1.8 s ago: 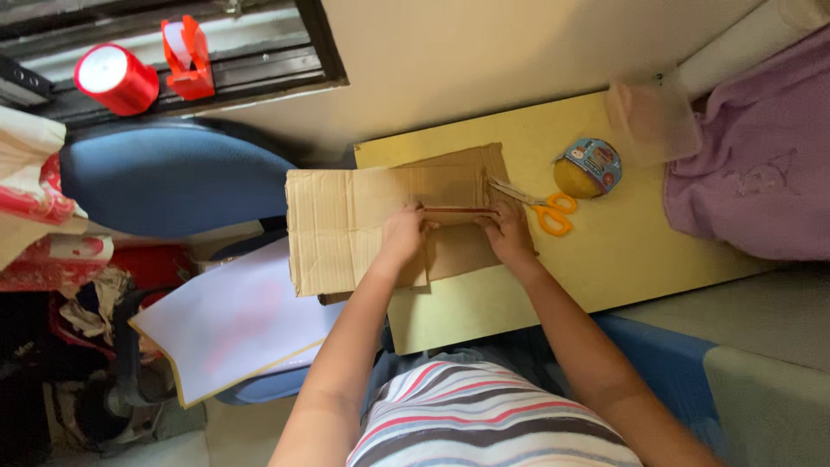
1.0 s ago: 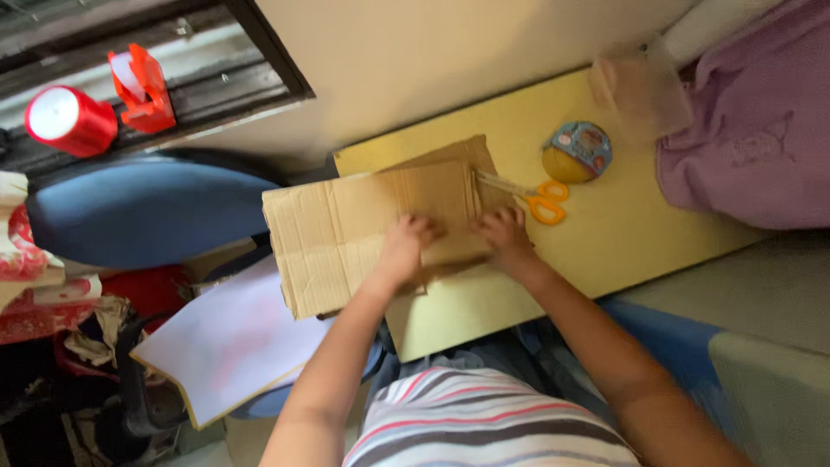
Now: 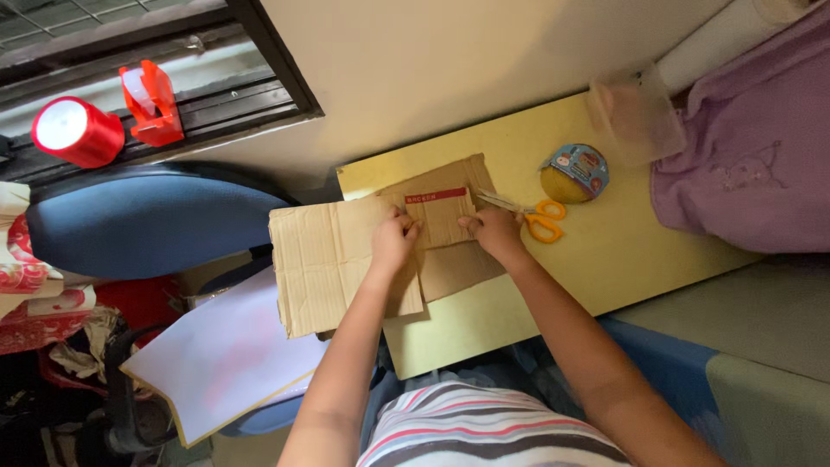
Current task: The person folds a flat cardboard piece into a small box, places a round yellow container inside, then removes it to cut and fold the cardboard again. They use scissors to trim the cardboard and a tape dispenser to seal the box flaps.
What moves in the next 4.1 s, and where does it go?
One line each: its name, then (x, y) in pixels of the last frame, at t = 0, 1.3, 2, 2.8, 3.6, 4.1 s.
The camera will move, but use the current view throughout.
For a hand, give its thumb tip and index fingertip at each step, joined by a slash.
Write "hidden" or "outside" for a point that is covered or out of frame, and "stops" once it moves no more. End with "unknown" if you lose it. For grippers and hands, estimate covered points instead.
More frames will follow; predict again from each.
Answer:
folding cardboard box piece with red stripe: (368, 249) (379, 254) (370, 254) (391, 273) (388, 280) (405, 269)
flat brown cardboard sheet: (444, 267) (444, 267) (444, 267) (464, 271) (418, 274) (431, 265)
left hand: (420, 227)/(411, 235) (444, 201)/(436, 167) (433, 202)/(429, 179) (318, 315)/(317, 306) (313, 315)/(270, 300) (413, 341)/(411, 302)
right hand: (462, 224)/(475, 230) (442, 198)/(448, 186) (442, 191)/(442, 178) (472, 234)/(481, 245) (491, 249)/(491, 226) (500, 246)/(499, 226)

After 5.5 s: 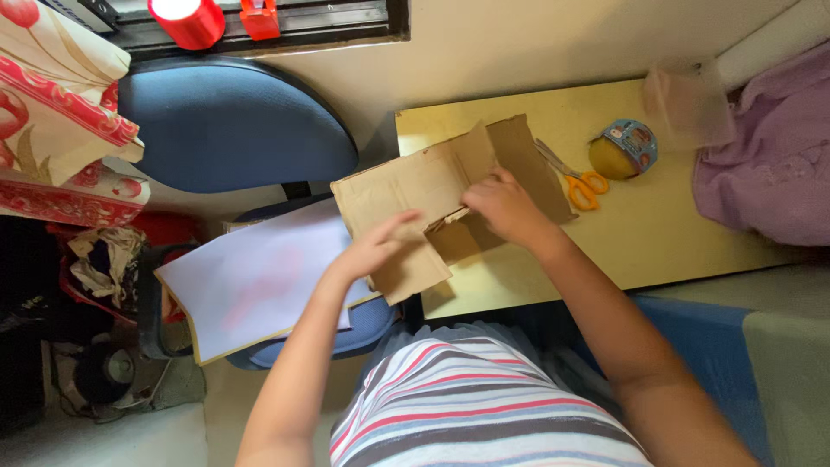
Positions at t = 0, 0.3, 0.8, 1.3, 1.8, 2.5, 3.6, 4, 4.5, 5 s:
folding cardboard box piece with red stripe: (415, 208) (413, 200) (433, 184) (420, 179) (444, 211) (336, 228) (329, 255) (313, 274) (283, 298) (287, 308)
red tape dispenser: (259, 18) (259, 18) (259, 18) (259, 18) (259, 18) (259, 18) outside (259, 58) (302, 211) (311, 232)
left hand: (402, 244)/(417, 213) (368, 264)/(381, 243) (433, 221)/(425, 203) (440, 199)/(429, 192) (443, 211)/(440, 203) (323, 228)/(315, 215) (301, 219)/(289, 218) (291, 225)/(230, 201) (291, 242)/(271, 185) (280, 257)/(276, 219)
right hand: (478, 208)/(467, 204) (473, 203)/(465, 197) (446, 222)/(441, 203) (464, 203)/(485, 156) (470, 207)/(474, 173) (362, 119)/(360, 112) (253, 4)/outside (281, 92)/(287, 68) (344, 220)/(327, 199) (335, 226)/(345, 220)

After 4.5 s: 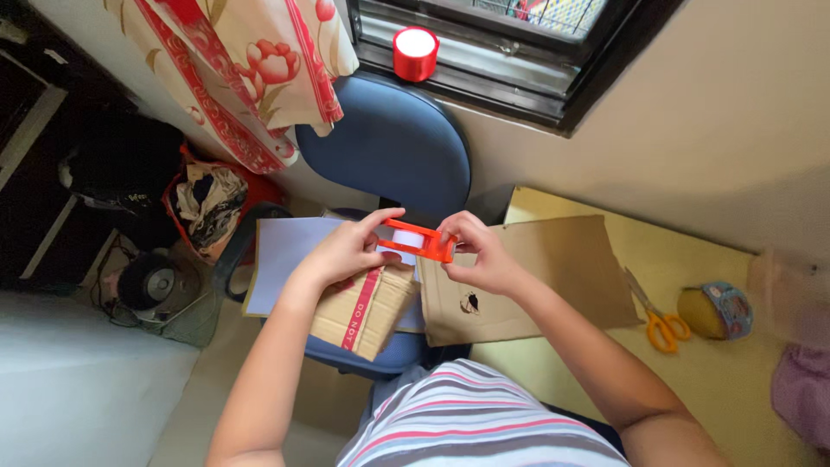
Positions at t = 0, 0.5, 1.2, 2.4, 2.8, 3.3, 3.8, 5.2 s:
folding cardboard box piece with red stripe: (363, 306) (361, 316) (363, 394) (403, 297) (392, 280) (417, 267) (436, 303) (523, 285)
red tape dispenser: (415, 241) (413, 263) (388, 310) (398, 208) (381, 192) (411, 186) (487, 79) (503, 79)
left hand: (394, 262)/(403, 209) (378, 270)/(393, 237) (362, 316)/(375, 275) (376, 223)/(374, 189) (361, 209)/(358, 178) (394, 197)/(393, 175) (387, 245)/(397, 277) (500, 288)/(498, 275)
right hand: (446, 267)/(443, 243) (438, 268)/(447, 267) (479, 259)/(486, 263) (451, 240)/(490, 151) (498, 206)/(544, 129) (440, 205)/(498, 120) (484, 103)/(563, 67) (536, 308)/(562, 261)

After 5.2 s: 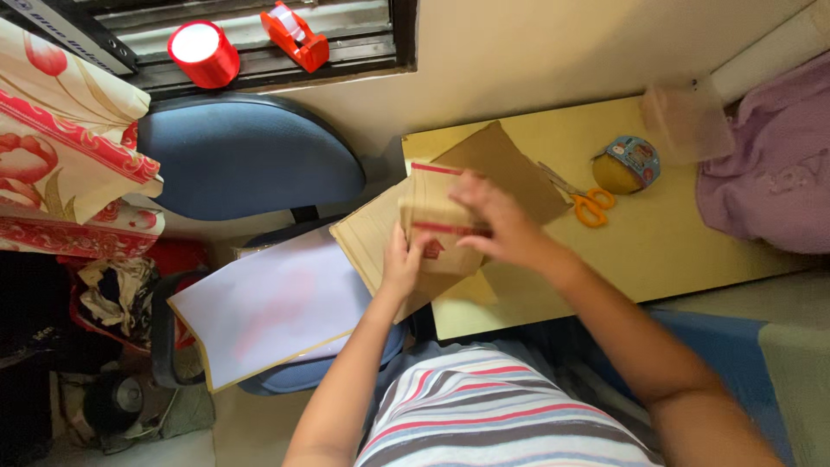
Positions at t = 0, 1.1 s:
folding cardboard box piece with red stripe: (441, 223) (455, 252)
left hand: (428, 236)/(422, 225) (444, 215)/(439, 192)
right hand: (459, 239)/(452, 185) (497, 218)/(469, 172)

